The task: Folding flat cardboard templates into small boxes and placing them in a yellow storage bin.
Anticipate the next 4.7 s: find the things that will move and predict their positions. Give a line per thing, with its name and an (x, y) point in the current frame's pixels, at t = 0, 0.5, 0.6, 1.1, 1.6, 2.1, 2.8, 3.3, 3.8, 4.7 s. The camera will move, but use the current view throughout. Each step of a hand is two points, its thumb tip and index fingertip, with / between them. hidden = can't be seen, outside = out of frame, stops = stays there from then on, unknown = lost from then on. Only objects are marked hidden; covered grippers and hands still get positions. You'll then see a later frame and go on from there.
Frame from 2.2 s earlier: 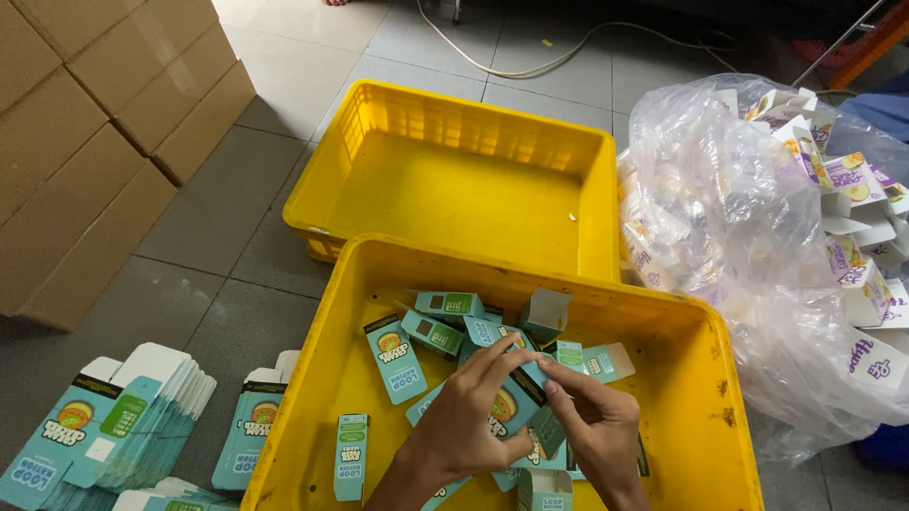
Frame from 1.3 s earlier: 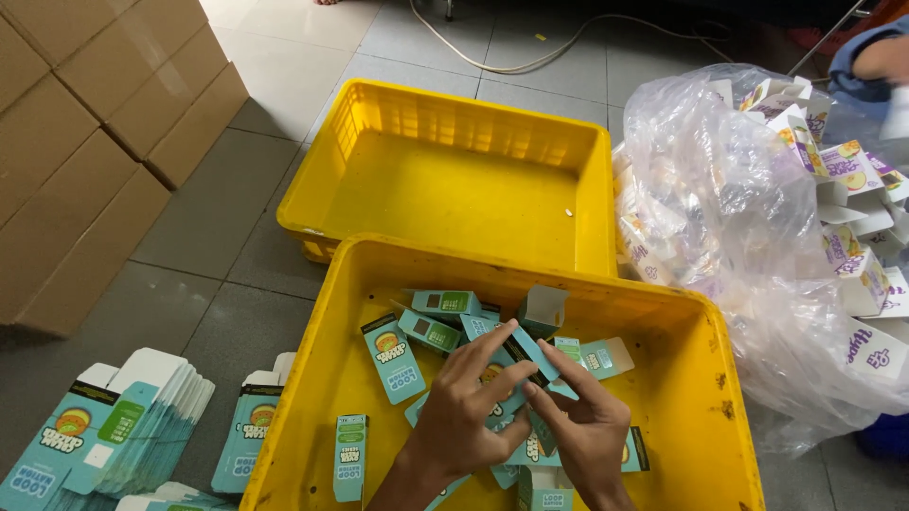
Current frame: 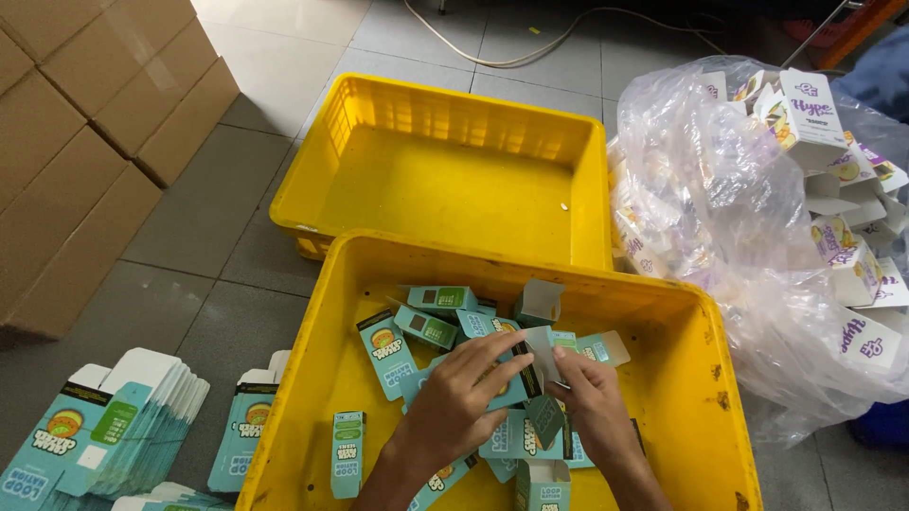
left hand: (500, 410)/(528, 361) (502, 407)/(517, 354) (505, 404)/(512, 357) (515, 404)/(500, 336) (512, 394)/(517, 344) (528, 406)/(542, 363) (524, 414)/(531, 347) (522, 412)/(532, 344) (516, 400)/(522, 338) (524, 402)/(525, 351)
right hand: (560, 355)/(534, 369) (552, 370)/(531, 341) (546, 382)/(530, 341) (509, 411)/(505, 349) (508, 394)/(509, 349) (520, 390)/(522, 358) (564, 369)/(566, 346) (555, 374)/(552, 345) (520, 394)/(539, 336) (521, 395)/(526, 358)

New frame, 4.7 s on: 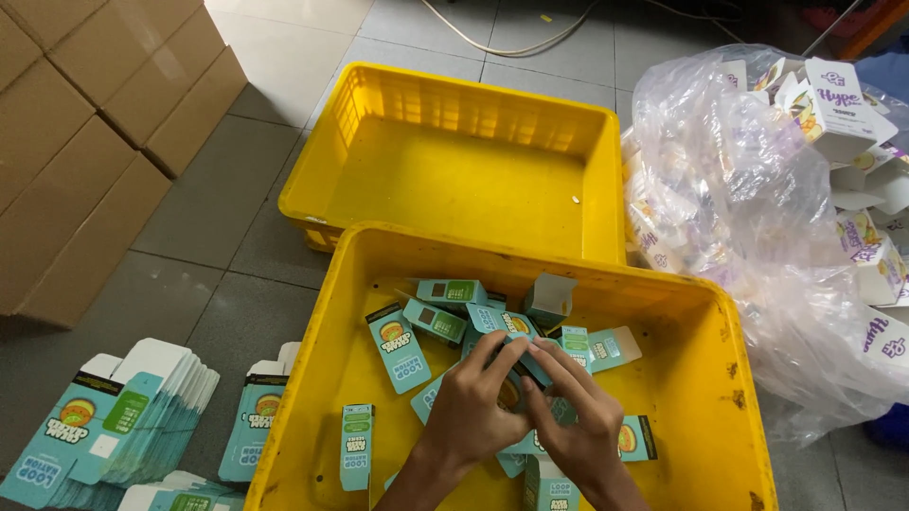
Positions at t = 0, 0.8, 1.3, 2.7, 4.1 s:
teal printed carton: (514, 375) (513, 374) (511, 370) (518, 324) (518, 324)
teal printed carton: hidden hidden (258, 422) (271, 407) (489, 397)
left hand: (530, 395)/(531, 344) (526, 396)/(516, 344) (523, 394)/(510, 348) (272, 416)/(250, 412) (489, 468)/(488, 350)
right hand: (527, 388)/(532, 351) (529, 386)/(532, 359) (529, 383)/(531, 360) (578, 333)/(585, 318) (487, 418)/(505, 334)

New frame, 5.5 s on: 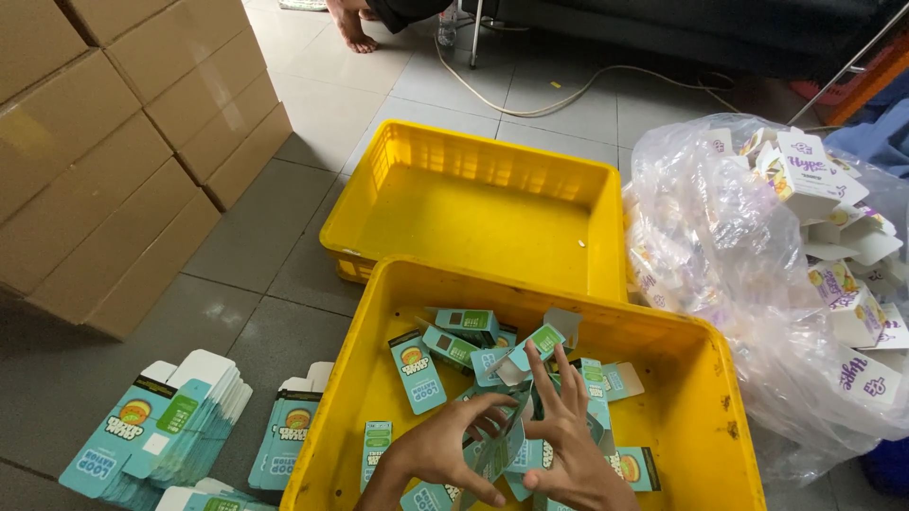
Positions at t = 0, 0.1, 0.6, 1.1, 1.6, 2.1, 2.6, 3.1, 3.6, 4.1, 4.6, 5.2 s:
teal printed carton: (497, 447) (498, 451) (501, 443) (499, 418) (520, 407) (529, 440) (521, 441) (512, 430) (508, 441) (506, 433) (508, 436) (513, 427)
left hand: (496, 503)/(515, 408) (492, 506)/(518, 410) (498, 488)/(511, 407) (499, 429)/(500, 407) (528, 423)/(511, 344) (534, 454)/(530, 363) (526, 449)/(520, 383) (523, 435)/(516, 359) (524, 446)/(519, 378) (519, 448)/(522, 376) (520, 450)/(531, 386) (534, 415)/(532, 361)
right hand: (513, 473)/(534, 460) (526, 471)/(545, 466) (535, 472)/(532, 461) (522, 416)/(538, 370) (543, 398)/(556, 351) (552, 436)/(555, 407) (548, 449)/(539, 388) (533, 438)/(524, 387) (526, 439)/(529, 384) (524, 428)/(523, 406) (544, 415)/(537, 398) (526, 422)/(529, 376)

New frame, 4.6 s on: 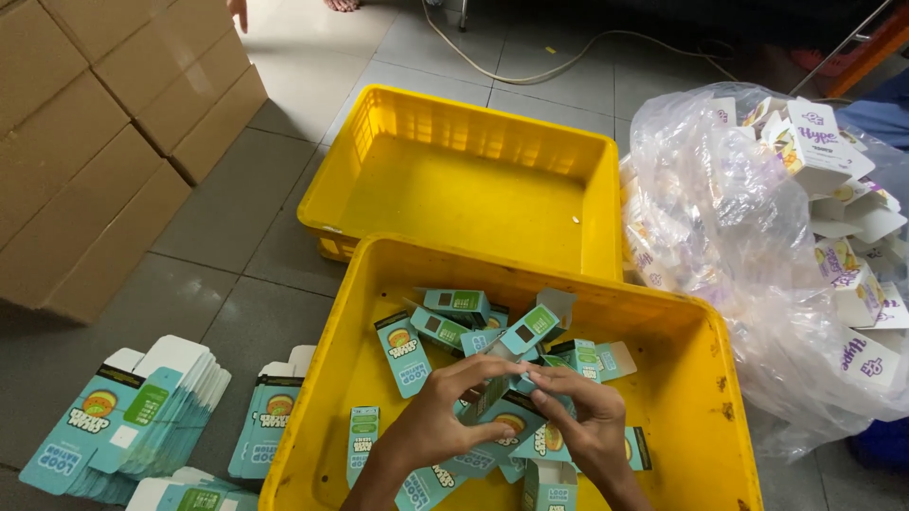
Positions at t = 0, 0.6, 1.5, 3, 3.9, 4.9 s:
teal printed carton: (498, 420) (503, 411) (507, 407) (511, 391) (555, 340) (437, 475)
teal printed carton: (270, 423) (270, 423) (270, 423) (270, 423) (278, 398) (260, 392)
left hand: (512, 439)/(524, 372) (527, 403)/(524, 345) (521, 449)/(517, 336) (209, 388)/(200, 377) (298, 401)/(259, 391) (271, 384)/(257, 387)
right hand: (536, 400)/(529, 382) (517, 408)/(521, 360) (514, 401)/(509, 363) (583, 423)/(590, 408) (566, 346)/(567, 351) (441, 493)/(439, 469)

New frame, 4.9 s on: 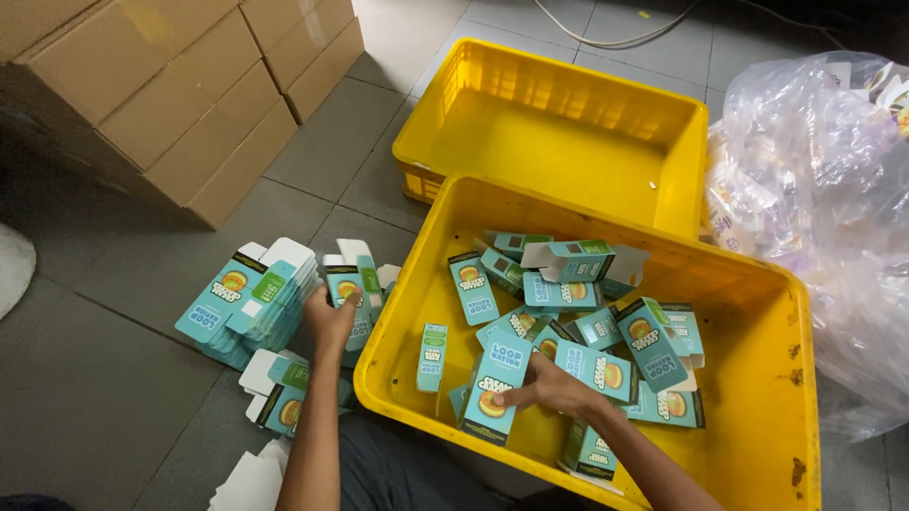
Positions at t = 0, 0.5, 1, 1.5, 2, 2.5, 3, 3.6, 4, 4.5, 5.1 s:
teal printed carton: (497, 386) (562, 303) hidden hidden hidden hidden hidden hidden hidden hidden hidden
teal printed carton: (349, 298) (394, 252) (568, 295) (555, 319) (567, 314) (576, 326) (569, 346) (555, 326) (557, 333) (557, 338) (563, 344)
left hand: (357, 295)/(345, 296) (403, 286)/(404, 266) (545, 343)/(576, 282) (553, 337)/(563, 278) (575, 312)/(551, 239) (560, 316)/(576, 246) (554, 330)/(579, 290) (553, 318)/(561, 252) (559, 327)/(584, 273) (563, 328)/(588, 276) (568, 337)/(598, 295)
right hand: (498, 402)/(496, 387) (595, 300)/(619, 268) (556, 337)/(579, 284) (584, 346)/(607, 340) (598, 314)/(614, 294) (603, 325)/(622, 270) (603, 350)/(607, 316) (609, 333)/(596, 322) (600, 327)/(599, 301) (611, 324)/(602, 299) (605, 325)/(607, 315)

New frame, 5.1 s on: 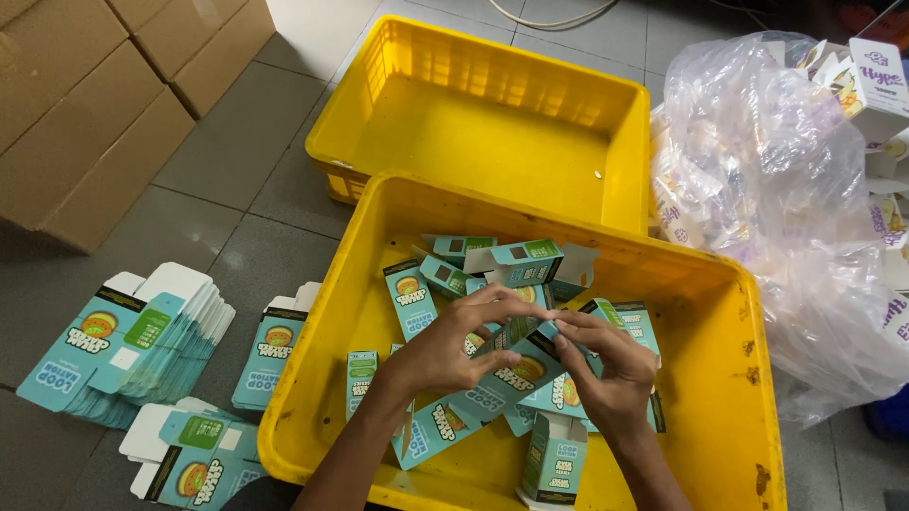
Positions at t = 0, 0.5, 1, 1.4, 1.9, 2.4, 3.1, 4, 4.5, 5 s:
teal printed carton: (514, 366) (520, 374) (519, 370) (497, 335) (497, 335) (497, 335) hidden hidden hidden hidden
teal printed carton: (271, 355) (271, 355) (271, 355) (271, 355) (282, 350) (262, 307) (493, 375) (511, 345) (518, 348) (515, 380)
left hand: (516, 366)/(547, 316) (513, 355)/(529, 312) (512, 353)/(523, 317) (269, 239)/(258, 228) (288, 354)/(266, 351) (259, 324)/(250, 321) (502, 398)/(515, 366) (523, 365)/(494, 282) (526, 376)/(510, 275) (512, 377)/(528, 302)
right hand: (558, 345)/(559, 334) (550, 357)/(558, 324) (546, 351)/(551, 312) (577, 315)/(622, 275) (552, 324)/(555, 310) (557, 326)/(561, 305) (501, 381)/(509, 319) (542, 346)/(558, 311) (533, 356)/(570, 287) (541, 379)/(549, 355)

